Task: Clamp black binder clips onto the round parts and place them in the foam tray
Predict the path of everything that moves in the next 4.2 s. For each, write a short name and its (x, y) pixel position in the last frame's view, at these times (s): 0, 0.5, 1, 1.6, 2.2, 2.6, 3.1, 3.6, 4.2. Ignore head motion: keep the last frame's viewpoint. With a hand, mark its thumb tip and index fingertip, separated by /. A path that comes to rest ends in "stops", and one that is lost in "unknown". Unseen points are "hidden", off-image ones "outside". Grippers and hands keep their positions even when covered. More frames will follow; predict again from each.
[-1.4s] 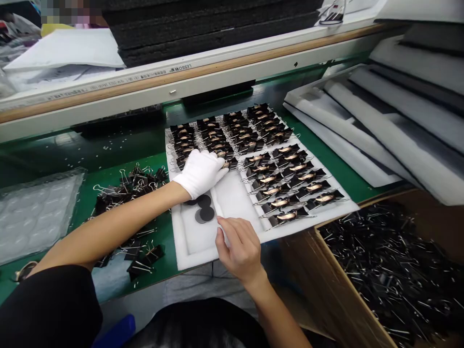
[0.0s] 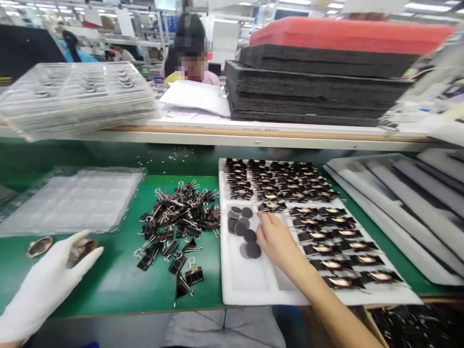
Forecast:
round gold watch case: (83, 251) (232, 259) (272, 244) (251, 239) (239, 235) (238, 236) (235, 258) (240, 257) (213, 268)
black round pad: hidden hidden (250, 213) (245, 241) (237, 235) (237, 235) (235, 261) (241, 259) (214, 273)
black binder clip: hidden hidden hidden hidden hidden hidden hidden (187, 200) (206, 243)
left hand: (98, 253)/(97, 224) (236, 269)/(240, 237) (247, 233)/(242, 223) (257, 256)/(242, 234) (237, 236)/(244, 222) (237, 245)/(221, 247) (224, 260)/(213, 254) (187, 206)/(182, 207) (219, 246)/(217, 241)
right hand: (263, 225)/(256, 217) (238, 240)/(221, 236) (274, 243)/(271, 228) (266, 231)/(245, 219) (245, 234)/(241, 220) (245, 237)/(240, 222) (239, 257)/(235, 251) (245, 255)/(240, 250) (215, 268)/(208, 270)

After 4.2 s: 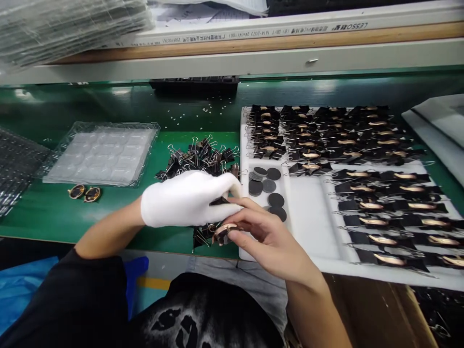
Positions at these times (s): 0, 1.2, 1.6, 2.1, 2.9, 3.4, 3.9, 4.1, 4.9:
round gold watch case: (226, 230) (254, 218) (280, 199) (273, 202) (260, 202) (259, 221) (268, 219) (266, 223) (274, 212)
black round pad: (227, 234) (254, 221) (280, 199) (274, 204) (260, 202) (260, 221) (269, 219) (266, 223) (274, 213)
black binder clip: (220, 202) (252, 194) (256, 204) (256, 205) (256, 218) (255, 235) (266, 233) (264, 236) (293, 213)
black binder clip: hidden hidden hidden hidden (237, 175) (249, 195) (251, 210) (251, 218) (261, 211)
left hand: (234, 207)/(232, 201) (243, 207)/(215, 201) (241, 212)/(214, 208) (243, 214)/(217, 211) (231, 165)/(213, 178) (244, 206)/(210, 201) (238, 201)/(208, 203) (239, 214)/(210, 211) (271, 210)/(263, 214)
right hand: (229, 230)/(221, 230) (257, 217)/(252, 210) (285, 191)/(279, 188) (274, 198)/(269, 191) (260, 197)/(249, 194) (251, 219)/(242, 223) (260, 221)/(255, 227) (254, 229)/(253, 234) (279, 224)/(306, 187)

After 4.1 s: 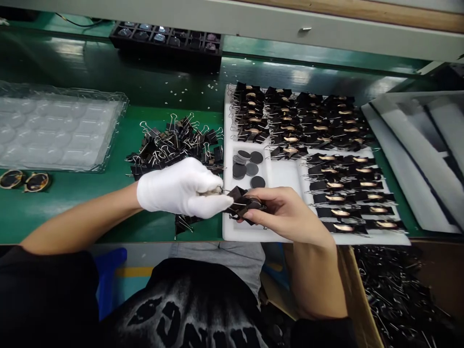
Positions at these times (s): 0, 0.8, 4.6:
round gold watch case: (251, 205) (259, 194) hidden
round gold watch case: (37, 182) (37, 182) (67, 195)
black round pad: (252, 205) (258, 195) hidden
black binder clip: (249, 217) (276, 194) hidden
black binder clip: (237, 201) (244, 194) hidden
left hand: (225, 197)/(194, 196) (256, 192)/(248, 197) (105, 177)/(109, 177)
right hand: (240, 212)/(238, 217) (263, 206)/(292, 168) unknown

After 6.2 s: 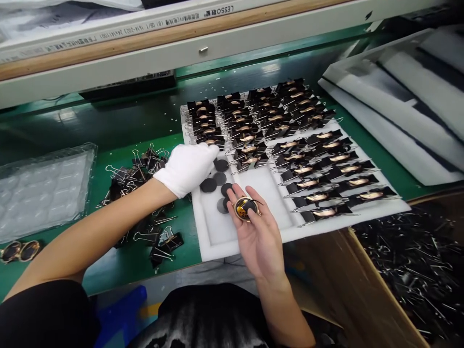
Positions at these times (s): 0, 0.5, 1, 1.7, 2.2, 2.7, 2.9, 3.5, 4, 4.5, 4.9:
round gold watch case: (246, 209) (216, 211) (196, 213) (199, 221) (199, 233) (193, 245) (193, 240) (190, 224) (210, 207) (209, 209) (228, 193)
black round pad: (217, 155) (213, 207) (196, 213) (199, 224) (199, 236) (194, 249) (195, 244) (191, 226) (210, 209) (210, 211) (229, 195)
black binder clip: hidden hidden hidden hidden (110, 199) (164, 217) (187, 220) (191, 205) (194, 214) (196, 216) (216, 197)
left hand: (208, 159)/(210, 157) (213, 209)/(217, 199) (192, 210)/(199, 201) (185, 222)/(176, 221) (113, 201)/(87, 217) (147, 216)/(110, 230) (177, 220)/(144, 232) (186, 221)/(156, 227) (181, 225)/(153, 231) (184, 228)/(154, 232) (150, 172)/(141, 194)
right hand: (251, 204)/(248, 189) (230, 204)/(218, 186) (209, 206)/(201, 187) (196, 229)/(199, 218) (199, 238)/(197, 232) (188, 250)/(182, 243) (193, 245)/(188, 236) (188, 228)/(185, 221) (205, 207)/(208, 201) (202, 213)/(205, 206) (221, 193)/(225, 188)

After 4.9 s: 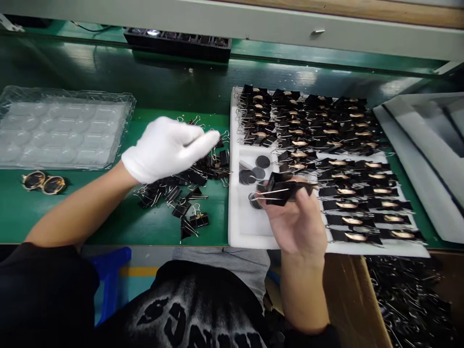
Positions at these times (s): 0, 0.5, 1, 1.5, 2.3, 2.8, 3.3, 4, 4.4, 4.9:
round gold watch case: (297, 189) (263, 192) (249, 198) (235, 218) (246, 210) (261, 197) (258, 208) (208, 204) (190, 204) (202, 190)
black round pad: (297, 191) (263, 194) (251, 198) (237, 221) (246, 211) (261, 197) (258, 210) hidden hidden hidden
black binder clip: (278, 189) (255, 205) (243, 216) (223, 222) (232, 220) (251, 207) (270, 214) (217, 214) (203, 214) hidden
black binder clip: hidden (204, 146) (205, 154) (216, 170) (234, 195) (236, 187) (235, 183) (214, 185) (196, 184) (185, 181)
left hand: (216, 143)/(191, 163) (202, 139)/(196, 146) (208, 137)/(192, 149) (229, 200)/(199, 195) (232, 199)/(208, 193) (232, 191)/(214, 192) (225, 182)/(218, 185) (215, 156)/(214, 172) (212, 136)/(198, 172) (203, 128)/(172, 157)
right hand: (294, 187)/(287, 183) (262, 186)/(256, 193) (244, 193)/(236, 195) (222, 222)/(229, 222) (231, 213)/(237, 213) (250, 196)/(249, 192) (244, 210)/(243, 209) (204, 202)/(194, 204) (188, 202)/(181, 201) (193, 188)/(197, 199)

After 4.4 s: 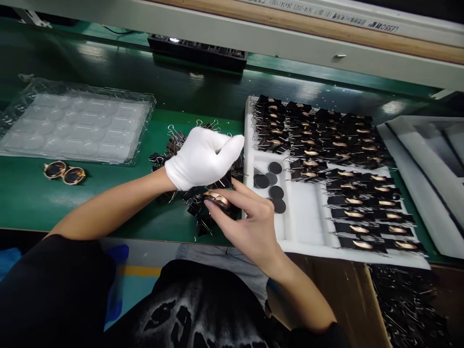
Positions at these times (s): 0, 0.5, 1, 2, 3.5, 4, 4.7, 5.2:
round gold watch case: (218, 200) (226, 188) (227, 187) (270, 202) (314, 184) stops
round gold watch case: (73, 176) (73, 176) (73, 176) (73, 176) (73, 176) (88, 180) (107, 186) (141, 180)
black binder clip: (232, 210) hidden hidden (288, 207) (329, 186) (324, 188) stops
black binder clip: (223, 182) (216, 178) (218, 182) (257, 192) (304, 184) (300, 187) stops
left hand: (244, 138)/(224, 171) (238, 130)/(205, 155) (242, 134)/(210, 158) (253, 177)/(260, 173) (304, 189)/(299, 173) (112, 118)/(111, 100) (121, 182)/(115, 176) (161, 185)/(143, 147)
right hand: (215, 199)/(207, 197) (217, 186)/(218, 197) (217, 187)/(230, 207) (257, 206)/(259, 198) (294, 231)/(295, 218) (289, 230)/(288, 224) (283, 226)/(284, 218) (278, 210)/(277, 197)

